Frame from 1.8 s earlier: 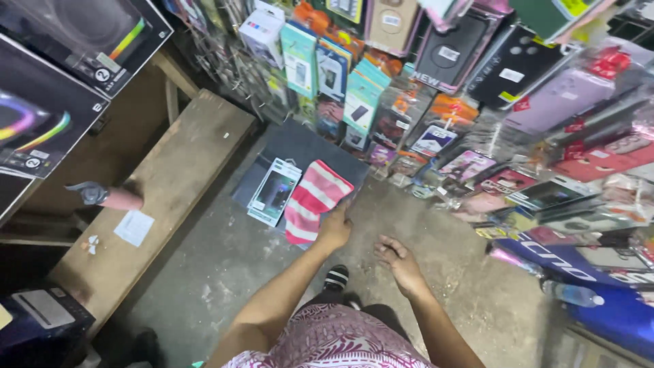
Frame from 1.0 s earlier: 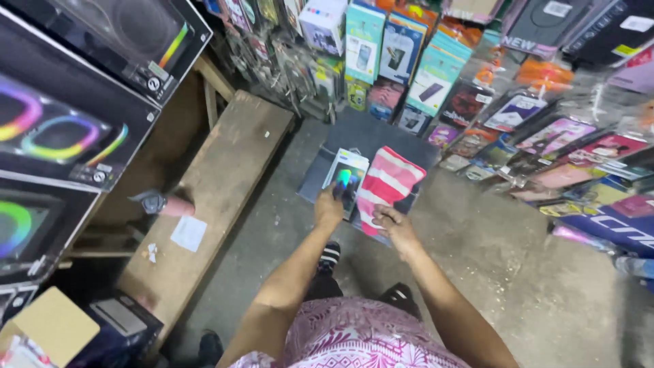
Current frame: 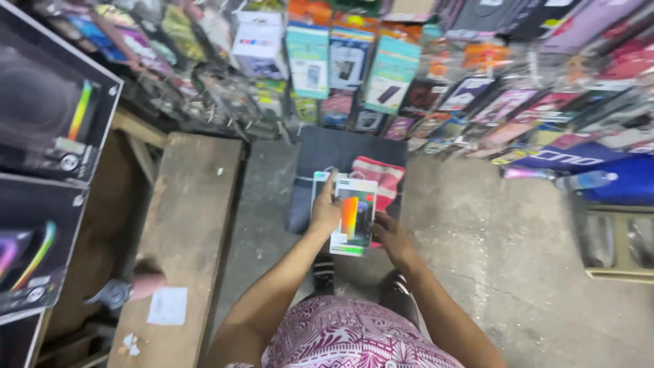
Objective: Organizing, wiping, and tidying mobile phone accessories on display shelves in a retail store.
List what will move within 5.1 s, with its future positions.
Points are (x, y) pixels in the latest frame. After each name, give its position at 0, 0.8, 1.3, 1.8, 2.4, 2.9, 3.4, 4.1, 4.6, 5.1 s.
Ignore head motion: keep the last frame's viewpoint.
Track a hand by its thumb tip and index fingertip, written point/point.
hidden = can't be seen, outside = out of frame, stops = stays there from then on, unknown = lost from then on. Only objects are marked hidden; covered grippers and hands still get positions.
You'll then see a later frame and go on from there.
screen protector pack: (354, 217) (622, 248) outside outside outside hidden hidden hidden hidden hidden
left hand: (338, 203)/(334, 174) (615, 228)/(647, 214) outside outside outside outside (508, 199)/(500, 184) (340, 218)/(336, 215) (303, 209)/(298, 199) (303, 203)/(300, 195)
right hand: (365, 224)/(364, 212) (636, 251)/(640, 232) outside outside outside outside (542, 179)/(531, 174) (384, 220)/(376, 211) (332, 210)/(330, 204) (328, 205)/(332, 196)

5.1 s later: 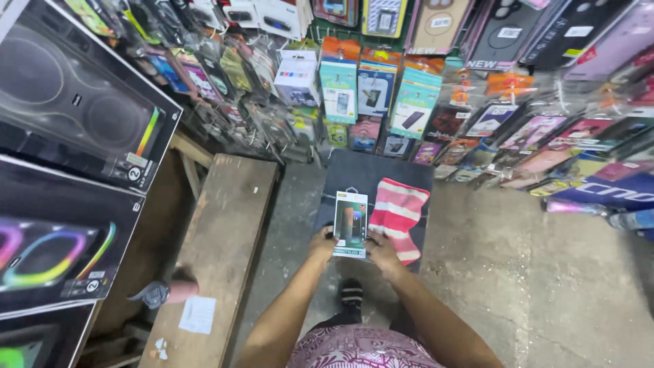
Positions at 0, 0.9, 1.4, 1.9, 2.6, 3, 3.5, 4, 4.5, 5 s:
screen protector pack: (350, 225) outside outside outside outside hidden hidden hidden hidden hidden
left hand: (338, 237)/(335, 229) (650, 284)/(652, 248) outside outside outside outside (653, 196)/outside (497, 206)/(485, 210) (459, 237)/(455, 242) (414, 224)/(419, 225)
right hand: (362, 242)/(367, 234) outside outside outside outside outside outside (512, 211)/(504, 214) (490, 235)/(483, 234) (456, 216)/(449, 218)

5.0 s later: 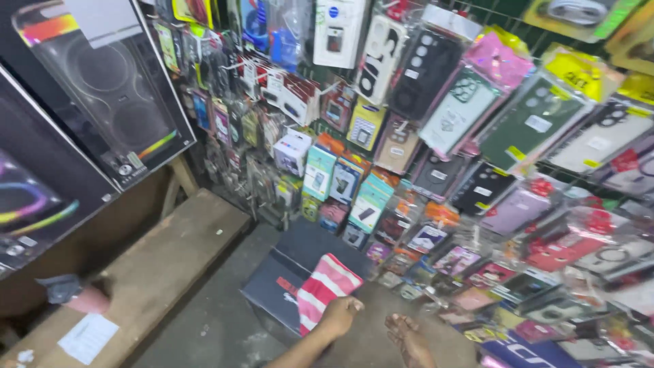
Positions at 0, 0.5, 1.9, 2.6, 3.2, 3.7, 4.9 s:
left hand: (355, 307)/(360, 310) (300, 301)/(294, 302) (291, 169)/(300, 164) (271, 26)/outside outside outside outside
right hand: (398, 318)/(392, 319) (328, 323)/(328, 301) (374, 243)/(372, 236) (293, 110)/(296, 99) outside outside outside

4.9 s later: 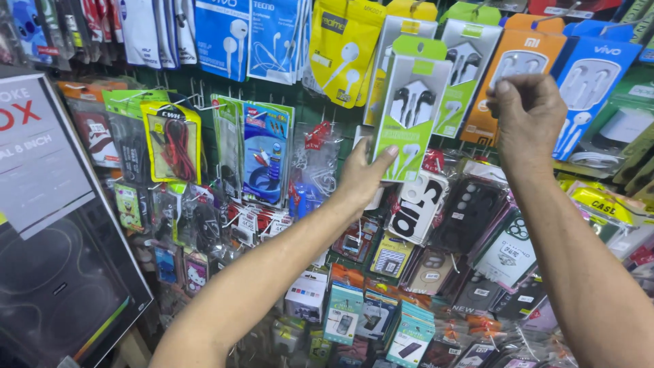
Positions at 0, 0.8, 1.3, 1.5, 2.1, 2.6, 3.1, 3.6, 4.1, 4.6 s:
green earphone box: (409, 110) outside outside outside hidden hidden hidden outside hidden hidden
green earphone box: (465, 70) (465, 70) (465, 70) (465, 70) (465, 70) (444, 65) (461, 43) (394, 274) outside outside
left hand: (393, 154)/(389, 143) outside outside outside (394, 159)/(396, 128) (419, 98)/(406, 82) (430, 89)/(420, 43) (384, 322)/(382, 276) outside outside
right hand: (502, 87)/(508, 86) outside outside outside (443, 143)/(448, 117) (453, 100)/(461, 96) (480, 79)/(479, 68) (423, 322)/(419, 304) outside outside

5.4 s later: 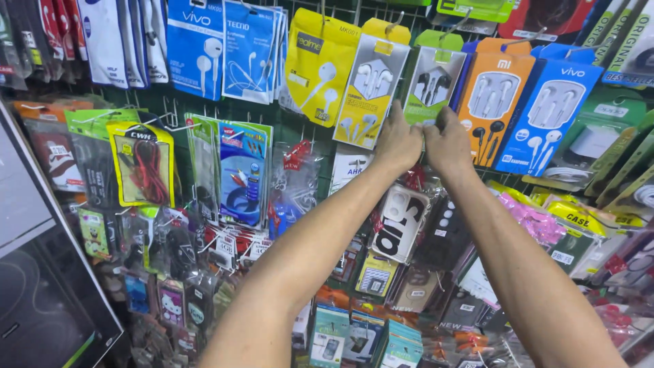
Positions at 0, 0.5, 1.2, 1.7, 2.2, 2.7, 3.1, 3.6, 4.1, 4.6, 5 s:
green earphone box: (432, 80) (431, 91) (436, 193) outside outside hidden hidden hidden hidden hidden outside
green earphone box: hidden hidden (403, 111) (403, 111) (403, 111) (403, 111) (403, 111) (407, 101) (399, 94) (410, 117) (371, 310)
left hand: (414, 123)/(397, 102) (411, 127)/(398, 107) (401, 242)/(394, 200) outside outside (374, 253)/(377, 217) (408, 141)/(392, 127) (398, 140)/(380, 125) (397, 139)/(379, 108) (407, 146)/(393, 102) outside/(357, 319)
right hand: (428, 125)/(435, 112) (434, 124)/(444, 114) (444, 233)/(452, 192) outside outside (418, 267)/(418, 246) (412, 152)/(413, 135) (414, 151)/(415, 133) (416, 141)/(417, 122) (455, 136)/(457, 99) (412, 364)/(412, 331)

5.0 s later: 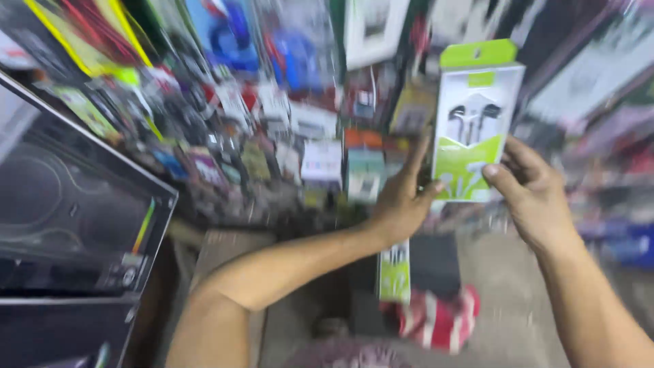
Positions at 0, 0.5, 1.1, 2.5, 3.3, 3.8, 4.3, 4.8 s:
green earphone box: (473, 123) (402, 270) (368, 258) stops
yellow earphone box: hidden hidden hidden outside hidden (523, 167) (436, 289) (430, 273)
left hand: (438, 192)/(428, 132) (394, 297)/(386, 273) (384, 165)/(390, 120) outside outside (450, 213)/(469, 175) (436, 328)/(442, 309) (398, 228)/(402, 206)
right hand: (491, 175)/(496, 140) (410, 286)/(412, 283) (463, 186)/(464, 165) outside outside (548, 206)/(560, 176) (445, 296)/(446, 294) (467, 209)/(464, 192)

